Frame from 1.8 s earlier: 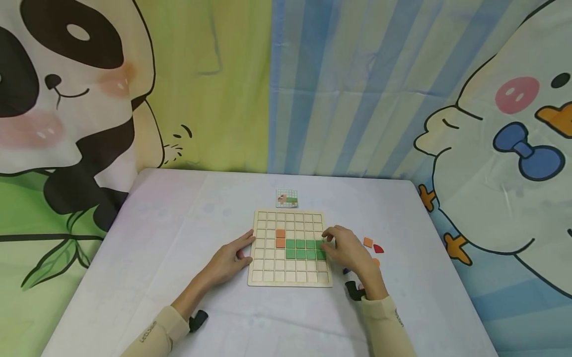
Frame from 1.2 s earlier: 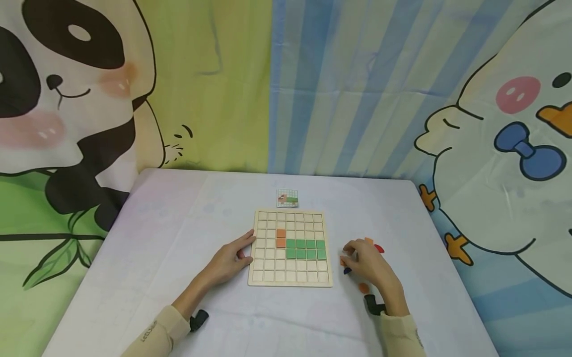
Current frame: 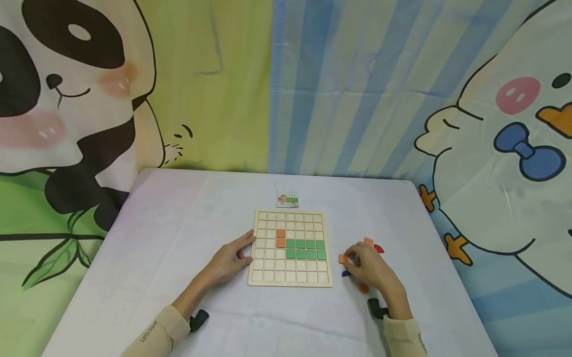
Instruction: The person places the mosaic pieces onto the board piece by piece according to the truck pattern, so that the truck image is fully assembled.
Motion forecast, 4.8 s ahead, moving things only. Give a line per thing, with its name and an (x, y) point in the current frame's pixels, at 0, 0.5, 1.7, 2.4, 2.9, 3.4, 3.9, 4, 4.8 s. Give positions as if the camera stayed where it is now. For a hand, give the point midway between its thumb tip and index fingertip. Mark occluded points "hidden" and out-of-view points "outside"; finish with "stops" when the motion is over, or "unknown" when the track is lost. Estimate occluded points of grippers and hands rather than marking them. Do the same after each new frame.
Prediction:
orange square tile: (343, 259) (341, 254) (301, 251) (284, 253) stops
right hand: (343, 264) (340, 258) (300, 255) (283, 255) (279, 256) (279, 256) (279, 256) (279, 256) (318, 245)

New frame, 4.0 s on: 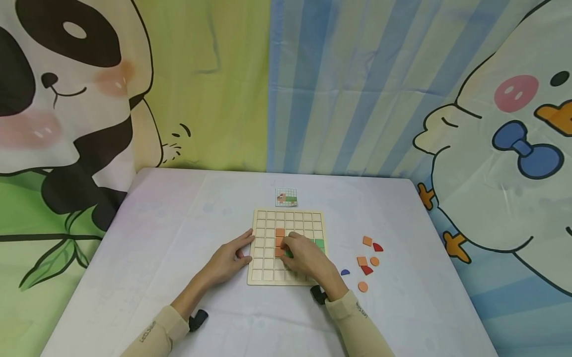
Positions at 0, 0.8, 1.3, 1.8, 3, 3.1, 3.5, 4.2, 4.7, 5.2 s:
orange square tile: (367, 241) (367, 241) (367, 241) (367, 240) (359, 236) (355, 236) (343, 237) (319, 240) (306, 244) (289, 249)
right hand: (278, 256) (317, 245) (353, 239) (365, 243) (358, 241) (355, 240) (342, 240) (318, 245) (305, 248) (288, 253)

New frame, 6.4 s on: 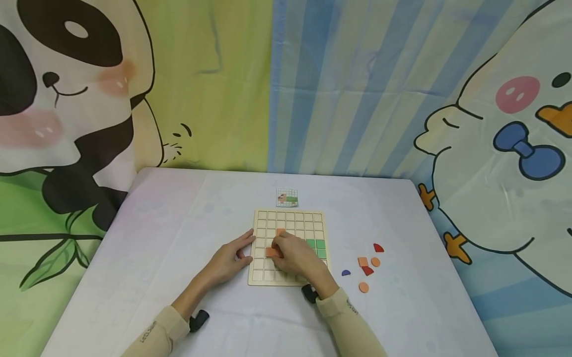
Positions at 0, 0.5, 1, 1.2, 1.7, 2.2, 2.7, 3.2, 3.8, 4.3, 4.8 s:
orange square tile: (363, 262) (363, 262) (363, 262) (363, 262) (363, 261) (362, 261) (361, 262) (358, 260) (335, 254) (310, 250) (288, 251)
right hand: (270, 255) (270, 255) (302, 251) (316, 251) (349, 256) (361, 263) (360, 267) (357, 264) (333, 257) (309, 255) (287, 253)

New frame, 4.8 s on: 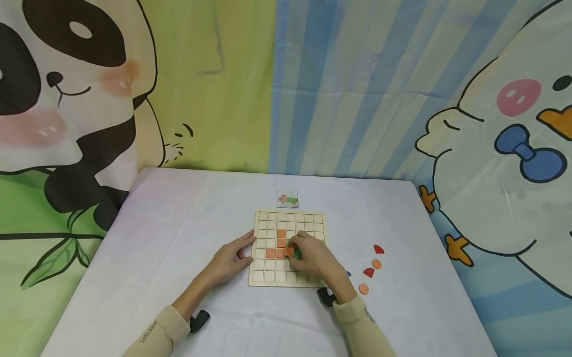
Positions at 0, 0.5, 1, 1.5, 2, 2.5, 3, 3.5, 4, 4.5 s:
orange square tile: (289, 252) (275, 252) (264, 253) stops
right hand: (287, 254) (274, 255) (263, 255) (259, 255) (257, 255) (266, 251) (310, 251) (356, 255) (374, 261) (379, 255)

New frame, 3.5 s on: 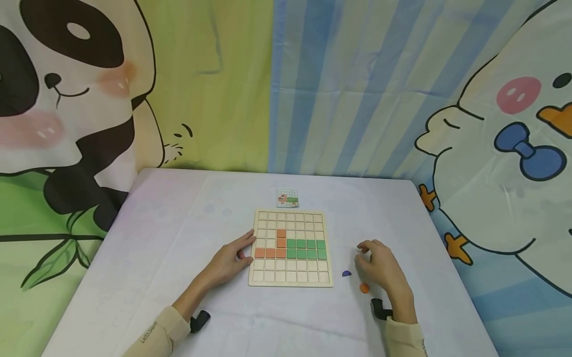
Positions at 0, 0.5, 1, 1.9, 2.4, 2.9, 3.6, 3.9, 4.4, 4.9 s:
red quarter-circle tile: (378, 249) (378, 249) (379, 249) (378, 248) (366, 241) (331, 234) (292, 234) (284, 236) (277, 234) (273, 234)
right hand: (356, 254) (374, 260) (379, 254) (378, 254) (364, 246) (329, 238) (291, 237) (283, 238) (274, 235) (271, 236)

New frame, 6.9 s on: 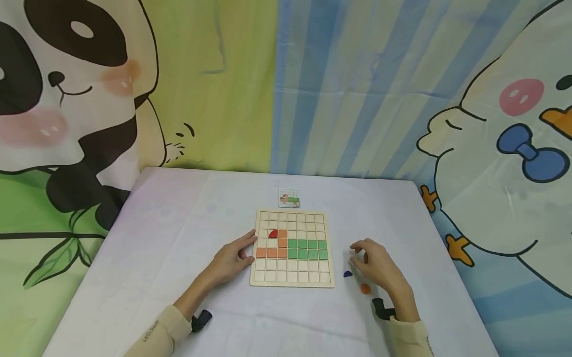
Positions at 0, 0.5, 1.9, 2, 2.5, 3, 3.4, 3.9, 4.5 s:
red quarter-circle tile: (370, 272) (370, 272) (350, 258) (345, 256) (321, 248) (301, 246) (289, 242) (275, 240) (265, 241)
right hand: (349, 257) (373, 275) (350, 262) (345, 260) (320, 253) (299, 250) (288, 247) (274, 243) (264, 244)

